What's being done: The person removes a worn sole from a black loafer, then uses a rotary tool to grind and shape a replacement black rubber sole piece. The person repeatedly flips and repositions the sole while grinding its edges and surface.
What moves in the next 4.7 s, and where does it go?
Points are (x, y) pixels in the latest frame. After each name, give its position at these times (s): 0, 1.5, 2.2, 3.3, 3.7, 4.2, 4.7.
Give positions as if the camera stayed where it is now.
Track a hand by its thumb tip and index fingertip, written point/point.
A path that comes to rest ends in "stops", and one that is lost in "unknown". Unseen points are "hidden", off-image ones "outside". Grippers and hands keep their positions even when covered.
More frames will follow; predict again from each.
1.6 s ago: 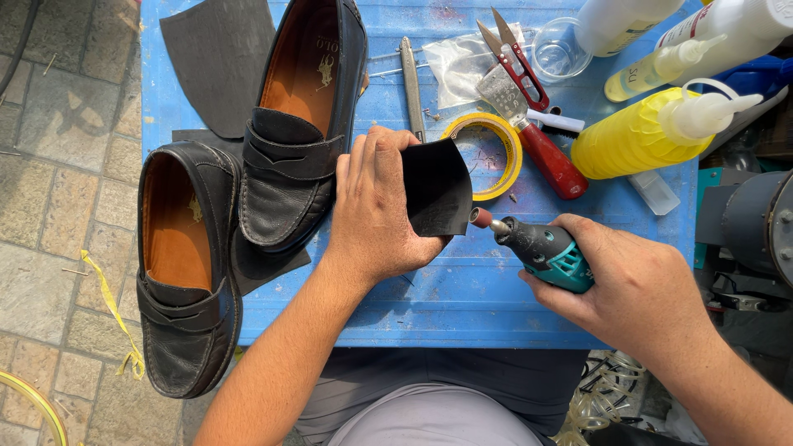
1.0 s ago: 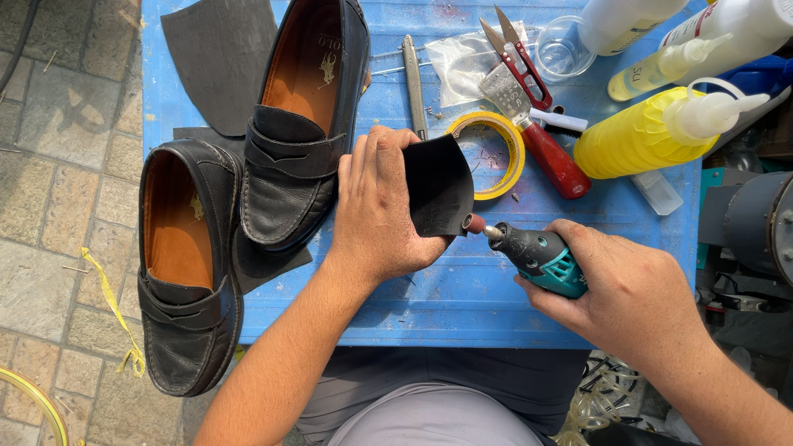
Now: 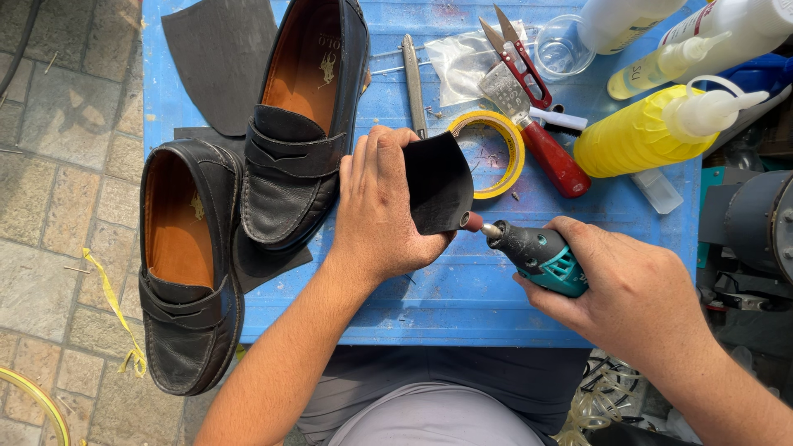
teal rotary tool: (545, 259) (561, 267) (551, 284) (576, 231) (573, 232) (579, 235) (578, 237)
black rubber sole piece: (436, 185) (438, 211) (441, 207) (445, 239) stops
left hand: (478, 226)/(415, 145) (467, 252)/(432, 156) (475, 255)/(431, 157) (443, 281)/(465, 188) (442, 277)/(460, 182) (441, 280)/(463, 184) (439, 279)/(462, 190)
right hand: (526, 286)/(557, 226) (547, 302)/(570, 235) (546, 311)/(559, 242) (572, 259)/(586, 194) (567, 263)/(578, 197) stops

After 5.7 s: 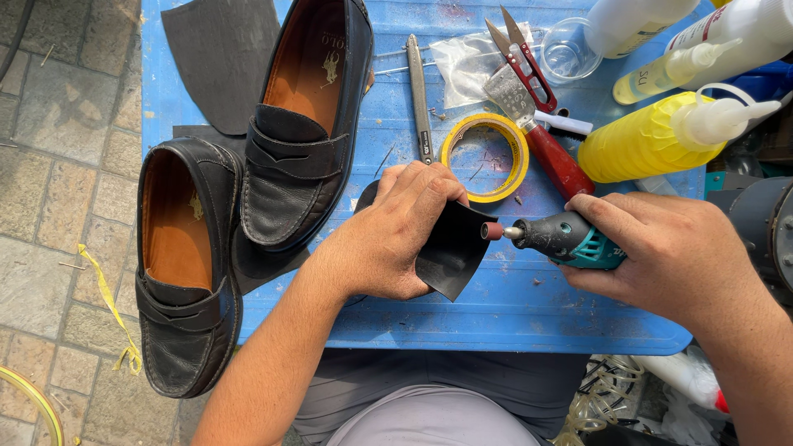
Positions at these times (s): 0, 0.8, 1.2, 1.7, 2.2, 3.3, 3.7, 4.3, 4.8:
teal rotary tool: (580, 243) (559, 261) (550, 284) (595, 230) (587, 224) (599, 235) (592, 223) (571, 239) (554, 277)
black rubber sole piece: (449, 245) (449, 221) (446, 213) (449, 225) (447, 234) (446, 223) (448, 233) (446, 224) (450, 209)
left hand: (438, 279)/(466, 200) (468, 251)/(451, 172) (474, 256)/(441, 168) (453, 254)/(461, 174) (449, 263)/(465, 183) (450, 255)/(458, 168) (445, 264)/(465, 179) (456, 258)/(460, 172) (468, 256)/(459, 161)
right hand: (573, 273)/(579, 205) (555, 294)/(562, 226) (538, 312)/(541, 249) (584, 258)/(597, 193) (577, 249)/(590, 187) (584, 270)/(602, 194) (579, 253)/(597, 186) (561, 272)/(570, 203) (537, 303)/(543, 240)

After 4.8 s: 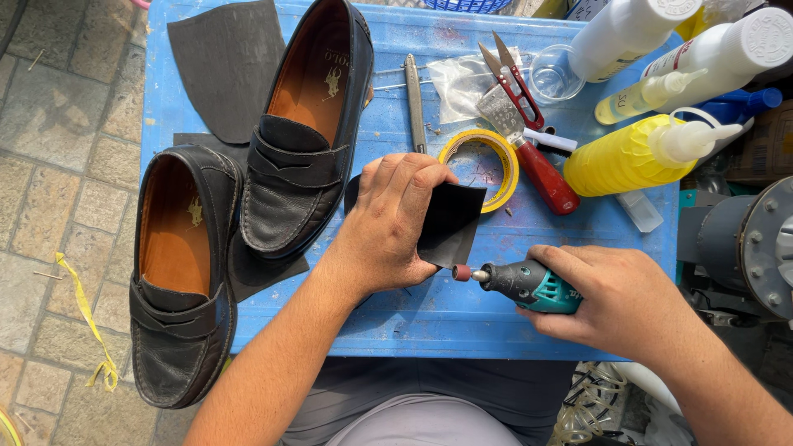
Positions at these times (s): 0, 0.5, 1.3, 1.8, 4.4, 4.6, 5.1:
teal rotary tool: (543, 287) (568, 249) (560, 238) (521, 220) (500, 249) (498, 238) (508, 246)
black rubber sole piece: (444, 221) (451, 204) (406, 203) stops
left hand: (461, 267)/(453, 175) (459, 261)/(439, 135) (462, 262)/(442, 212) (536, 325)/(487, 215) (530, 330)/(480, 219) (533, 327)/(472, 212) (541, 336)/(484, 209)
right hand: (526, 313)/(532, 252) (533, 277)/(562, 221) (530, 217)/(536, 190) (529, 204)/(518, 171) outside outside (676, 391)/(732, 278)

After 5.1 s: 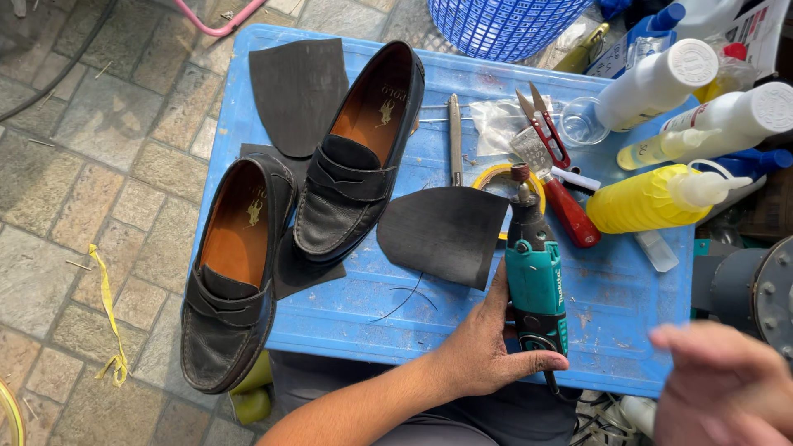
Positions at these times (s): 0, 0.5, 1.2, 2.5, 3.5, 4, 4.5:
teal rotary tool: (535, 279) (586, 296) (582, 302) (594, 320) (635, 327) stops
black rubber sole piece: (444, 233) (444, 233) (492, 277) (466, 303) (466, 295) (478, 304) (506, 310)
black rubber sole piece: (297, 93) (297, 93) (297, 93) (297, 93) (327, 74) (277, 58) (497, 273)
left hand: (562, 370)/(511, 243) (489, 328)/(501, 249) (465, 301)/(483, 271) (454, 293)/(455, 277) (323, 77)/(316, 45) (272, 56)/(247, 4) (457, 293)/(465, 284)
right hand: (702, 421)/(755, 319) (580, 312)/(557, 268) (572, 317)/(554, 273) (559, 341)/(581, 276) (494, 284)/(498, 262) (508, 304)/(515, 284) (523, 332)/(528, 308)

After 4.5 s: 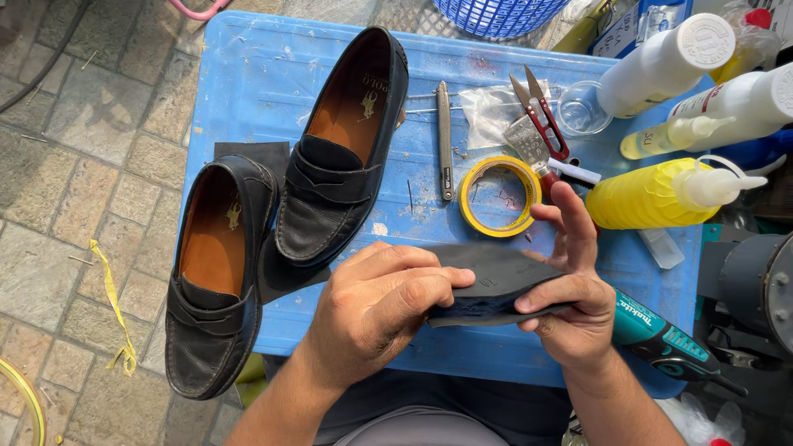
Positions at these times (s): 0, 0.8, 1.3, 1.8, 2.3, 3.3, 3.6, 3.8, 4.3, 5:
black rubber sole piece: (498, 310) (530, 328) hidden hidden hidden hidden (504, 315) (465, 292) (561, 229) (471, 216)
black rubber sole piece: (489, 270) (484, 286) (487, 295) (482, 292) (477, 288) (478, 290) (482, 280) (452, 272) (418, 304) (390, 346)
left hand: (448, 292)/(454, 285) (469, 348)/(471, 334) (472, 351)/(466, 335) (478, 349)/(477, 331) (478, 356)/(476, 338) (479, 352)/(477, 331) (471, 328)/(473, 297) (450, 302)/(449, 276) (408, 269)/(390, 221) (376, 317)/(374, 295)
right hand: (517, 330)/(523, 304) (508, 342)/(563, 307) (510, 343)/(541, 311) (503, 355)/(523, 317) (508, 362)/(510, 327) (503, 354)/(517, 326) (514, 319)/(536, 291) (490, 292)/(527, 254) (604, 287)/(644, 284) (507, 279)/(497, 254)

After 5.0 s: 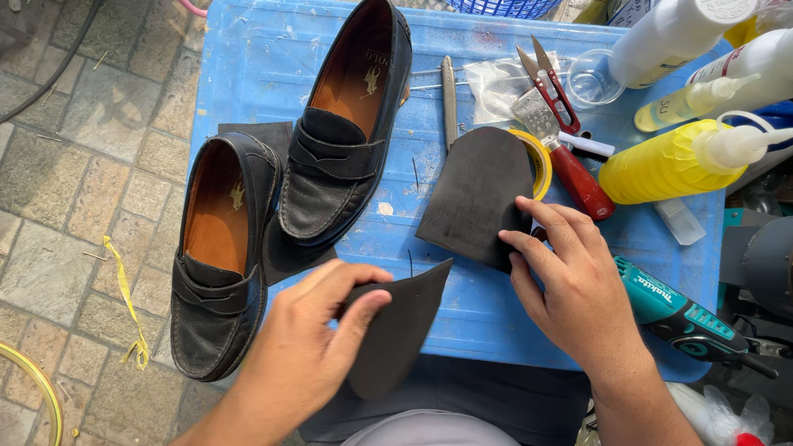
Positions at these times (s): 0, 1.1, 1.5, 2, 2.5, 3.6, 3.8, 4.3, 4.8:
teal rotary tool: (654, 305) (654, 305) (654, 305) (654, 305) (654, 305) (619, 331) (590, 317) (594, 294) (619, 308)
black rubber sole piece: (477, 198) (474, 221) (468, 302) (467, 352) hidden (465, 281) (465, 281) (465, 281) (498, 301)
black rubber sole piece: (396, 325) (277, 65) stops
left hand: (382, 297)/(379, 276) (399, 310)/(382, 266) (450, 296)/(446, 264) (462, 352)/(466, 321) (470, 379)/(477, 355) (536, 384)/(518, 312) (583, 434)/(543, 317) (544, 405)/(512, 299) (478, 285)/(474, 253)
right hand: (515, 260)/(505, 234) (514, 232)/(548, 170) (509, 318)/(571, 244) (492, 341)/(491, 315) (498, 360)/(503, 355) (587, 350)/(589, 299) (583, 336)/(567, 290) (598, 288)/(573, 248) (586, 335)/(614, 268)

